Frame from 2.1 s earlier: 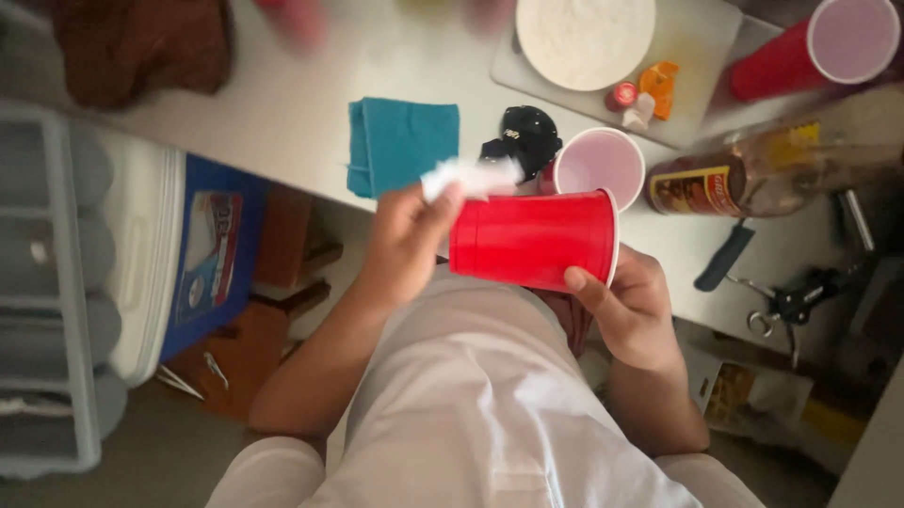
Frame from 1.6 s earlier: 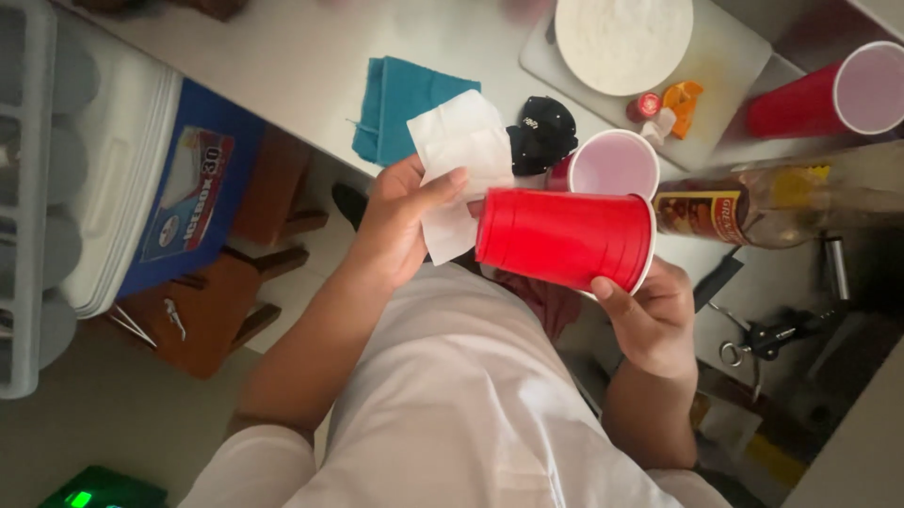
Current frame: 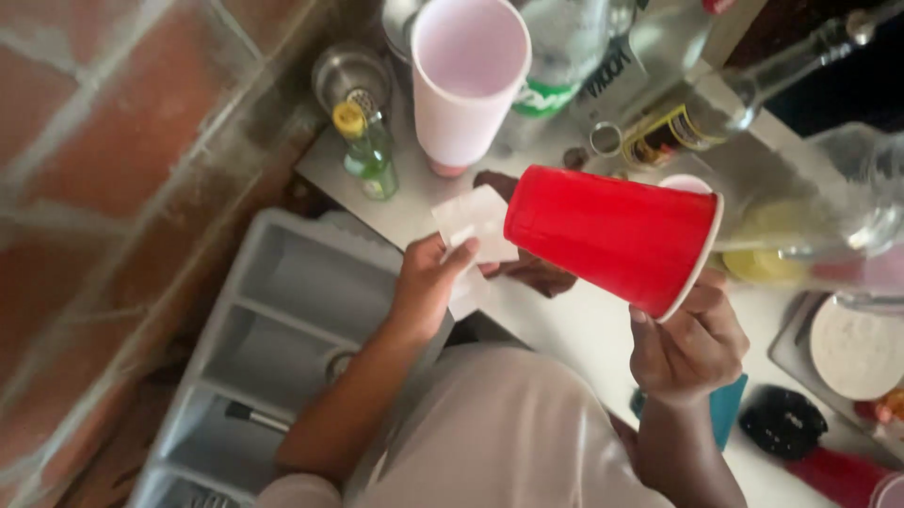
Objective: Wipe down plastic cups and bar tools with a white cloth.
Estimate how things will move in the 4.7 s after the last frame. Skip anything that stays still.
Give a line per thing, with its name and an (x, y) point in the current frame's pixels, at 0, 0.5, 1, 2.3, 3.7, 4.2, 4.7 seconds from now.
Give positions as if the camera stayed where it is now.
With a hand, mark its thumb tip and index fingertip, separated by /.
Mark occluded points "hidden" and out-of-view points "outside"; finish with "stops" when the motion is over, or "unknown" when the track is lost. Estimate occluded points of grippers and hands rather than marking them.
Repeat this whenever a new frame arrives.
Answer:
white paper napkin: (473, 230) (495, 236) (477, 221) (499, 234) (676, 383) (734, 433) (708, 408)
red plastic cup: (614, 237) (608, 158) (549, 128) (517, 73) hidden hidden hidden
red plastic cup: (869, 488) (869, 488) (869, 488) (869, 488) (869, 488) (869, 488) (856, 455)
left hand: (474, 242)/(488, 234) (490, 248)/(507, 245) (484, 233)/(500, 233) (494, 253)/(508, 248) (677, 400)/(676, 393) (738, 452)/(735, 438) (712, 423)/(707, 418)
right hand: (636, 294)/(645, 286) (604, 230)/(607, 249) (543, 235)/(553, 210) (576, 188)/(562, 169) (730, 482)/(748, 474) (851, 507)/(889, 496) (813, 469)/(826, 456)

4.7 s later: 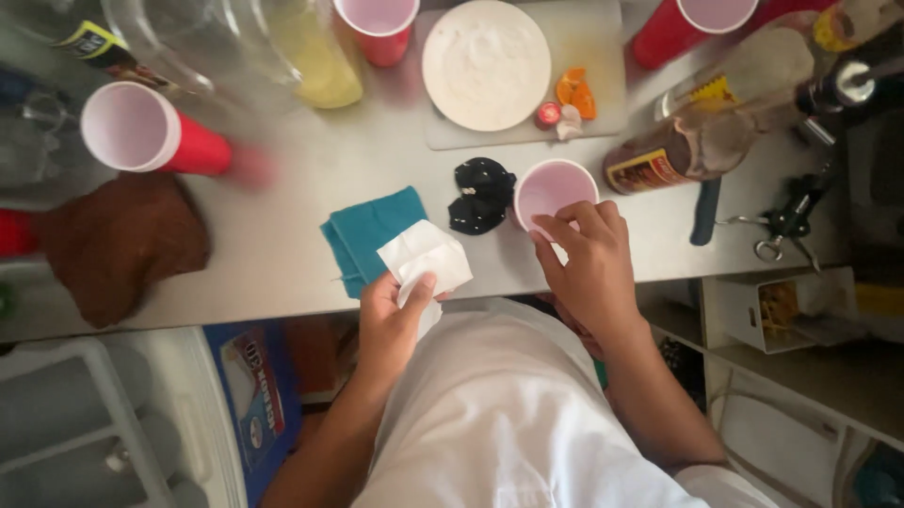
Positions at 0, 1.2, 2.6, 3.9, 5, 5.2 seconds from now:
white paper napkin: (425, 262) (438, 188) (485, 159) (516, 207) (468, 211) (497, 253)
red plastic cup: (555, 198) (578, 194) (548, 188) (544, 189) (493, 237) (521, 213)
left hand: (430, 277)/(439, 267) (433, 192)/(458, 190) (470, 222)/(514, 186) (521, 305)/(491, 172) (484, 316)/(448, 178) (500, 352)/(473, 225)
right hand: (538, 239)/(535, 220) (541, 232)/(557, 224) (574, 201)/(624, 159) (594, 184)/(608, 133) (538, 215)/(554, 154) (559, 188)/(555, 148)

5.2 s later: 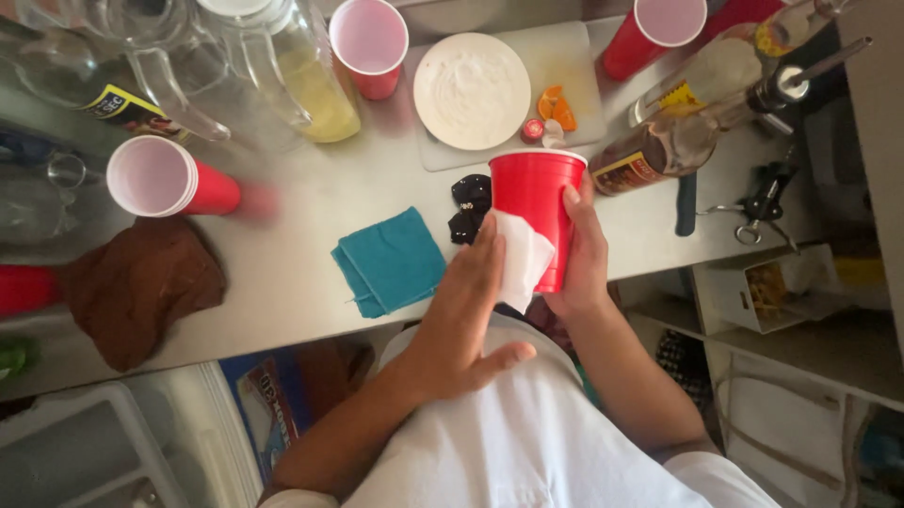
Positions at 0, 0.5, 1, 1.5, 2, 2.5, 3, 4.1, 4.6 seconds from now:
white paper napkin: (521, 258) (493, 233) (520, 252) (503, 253) (509, 272) (477, 263) (509, 265) (502, 246) (493, 243)
red plastic cup: (535, 219) (516, 246) (516, 246) (518, 264) (517, 241) (496, 269) (510, 258) (513, 261) (513, 239)
left hand: (535, 351)/(496, 235) (535, 332)/(469, 207) (556, 340)/(488, 233) (543, 334)/(469, 231) (513, 321)/(479, 253) (529, 341)/(449, 243) (551, 339)/(482, 251) (545, 334)/(476, 229) (536, 312)/(464, 226)
right hand: (571, 192)/(561, 155) (530, 220)/(552, 159) (520, 222)/(539, 160) (539, 247)/(537, 154) (564, 221)/(561, 153) (540, 246)/(528, 179) (525, 244)/(527, 193) (531, 261)/(542, 181) (521, 246)/(553, 161)

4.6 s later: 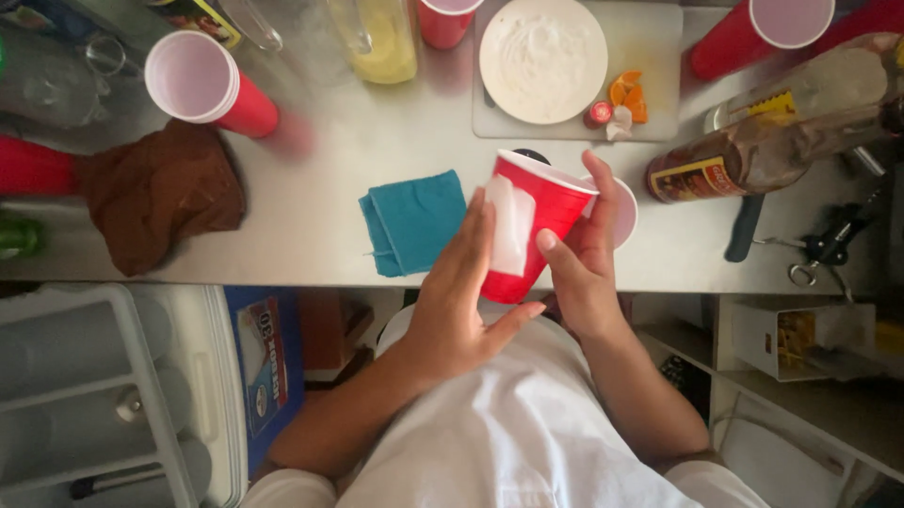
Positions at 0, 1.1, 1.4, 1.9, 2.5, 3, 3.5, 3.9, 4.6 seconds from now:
white paper napkin: (510, 226) (396, 163) (428, 161) (514, 201) (534, 232) (520, 220) (528, 246) (508, 219) (508, 235)
red plastic cup: (531, 227) (498, 242) (506, 230) (542, 208) (555, 230) (542, 250) (541, 241) (543, 248) (518, 249)
left hand: (539, 305)/(485, 202) (380, 172)/(397, 136) (424, 191)/(448, 173) (500, 289)/(487, 178) (555, 355)/(514, 216) (557, 355)/(496, 208) (556, 345)/(504, 229) (544, 347)/(488, 205) (546, 343)/(480, 222)
right hand: (538, 235)/(590, 156) (525, 233)/(533, 183) (550, 221)/(537, 178) (592, 205)/(552, 172) (584, 218)/(576, 168) (559, 233)/(592, 171) (576, 217)/(596, 165) (601, 233)/(604, 161) (546, 230)/(567, 176)

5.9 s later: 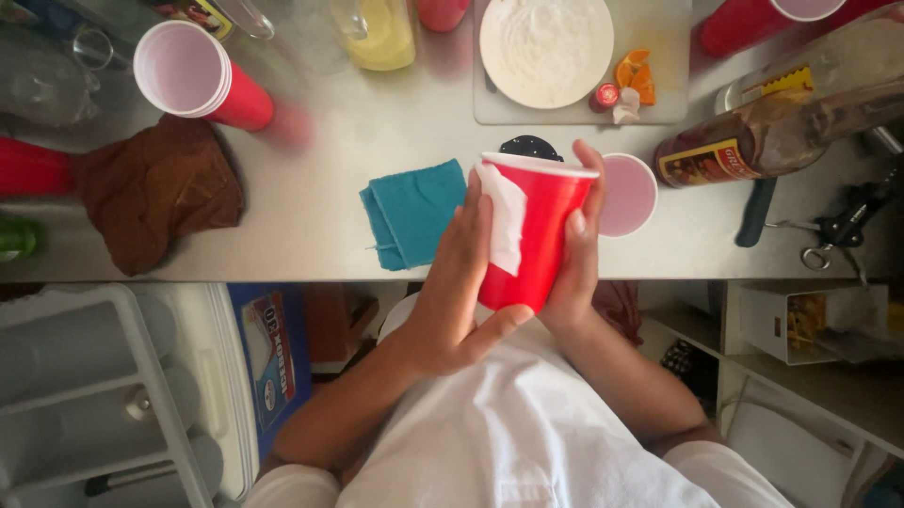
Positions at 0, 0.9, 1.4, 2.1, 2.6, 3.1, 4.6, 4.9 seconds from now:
white paper napkin: (503, 217) (524, 225) (497, 194) (513, 218) (524, 234) (517, 207) (490, 220) (516, 190)
red plastic cup: (530, 231) (521, 208) (503, 219) (517, 217) (538, 203) (514, 250) (598, 212) (626, 201)
left hand: (528, 311)/(483, 197) (544, 331)/(501, 214) (531, 296)/(472, 184) (541, 328)/(496, 223) (541, 326)/(512, 235) (541, 303)/(502, 209) (511, 220)/(505, 187) (522, 190)/(545, 170)
right hand: (580, 213)/(580, 147) (574, 178)/(561, 120) (534, 196)/(540, 141) (562, 207)/(574, 131) (569, 208)/(616, 125) (541, 244)/(555, 155) (621, 240)/(667, 227) (632, 255)/(675, 249)

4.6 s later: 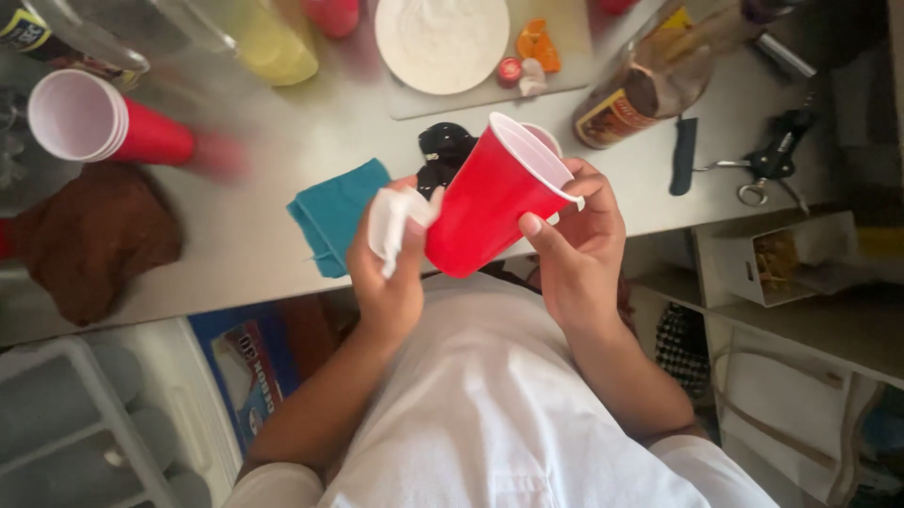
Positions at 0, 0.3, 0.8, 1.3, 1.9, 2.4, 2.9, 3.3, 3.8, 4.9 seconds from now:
white paper napkin: (397, 222) (423, 188) (406, 210) (319, 254) (95, 348) (55, 355) (80, 329) (45, 322) (38, 316) (82, 328)
red plastic cup: (496, 198) (519, 185) (499, 215) (415, 264) (235, 270) (63, 194) outside outside outside outside
left hand: (415, 218)/(409, 187) (427, 187)/(451, 164) (409, 208)/(421, 188) (312, 274)/(344, 230) (97, 337)/(110, 301) (32, 359)/(42, 319) (65, 329)/(98, 311) (26, 326)/(62, 301) (15, 317)/(55, 293) (69, 331)/(80, 309)
right hand: (523, 222)/(561, 202) (537, 235)/(574, 223) (539, 254)/(530, 242) (423, 324)/(401, 313) (234, 323)/(188, 322) outside outside outside outside (136, 304)/(106, 308)

